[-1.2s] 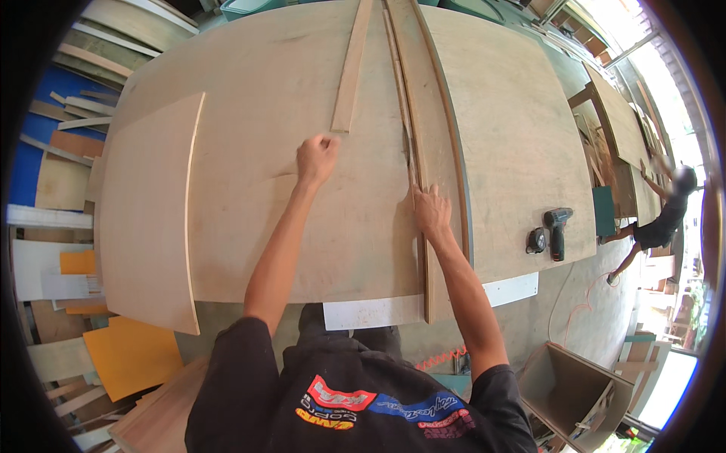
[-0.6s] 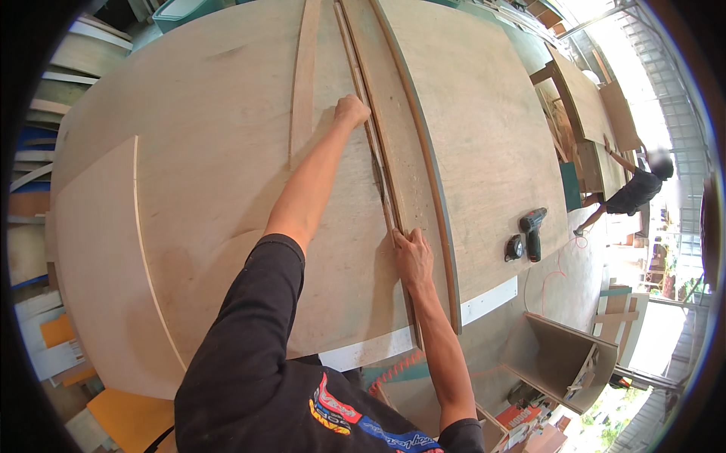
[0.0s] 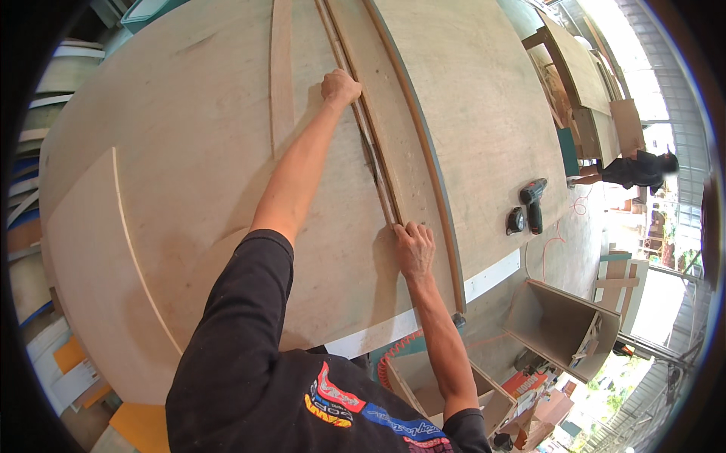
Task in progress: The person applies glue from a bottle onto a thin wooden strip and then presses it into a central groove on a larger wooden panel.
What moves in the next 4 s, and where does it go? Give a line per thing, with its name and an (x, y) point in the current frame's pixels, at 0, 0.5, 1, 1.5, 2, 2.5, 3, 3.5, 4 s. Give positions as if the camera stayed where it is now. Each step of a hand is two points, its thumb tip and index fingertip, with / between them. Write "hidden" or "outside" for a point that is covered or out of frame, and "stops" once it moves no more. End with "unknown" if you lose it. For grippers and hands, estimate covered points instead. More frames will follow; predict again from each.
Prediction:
long thin wooden strip: (368, 116) (364, 107) (370, 116) (366, 105) (363, 99) (363, 95) stops
left hand: (354, 84)/(343, 86) (349, 84)/(341, 84) (355, 83)/(344, 85) (354, 80)/(345, 83) (351, 73)/(343, 77) (350, 68)/(341, 71) (353, 77)/(344, 79) (352, 73)/(342, 76) (353, 71)/(343, 73)
right hand: (402, 232)/(399, 227) (395, 217)/(393, 214) (396, 236)/(401, 239) (396, 208)/(406, 218) (393, 199)/(403, 211) (391, 191)/(404, 197) (390, 188)/(403, 197) (387, 183)/(402, 194) (390, 182)/(403, 190)

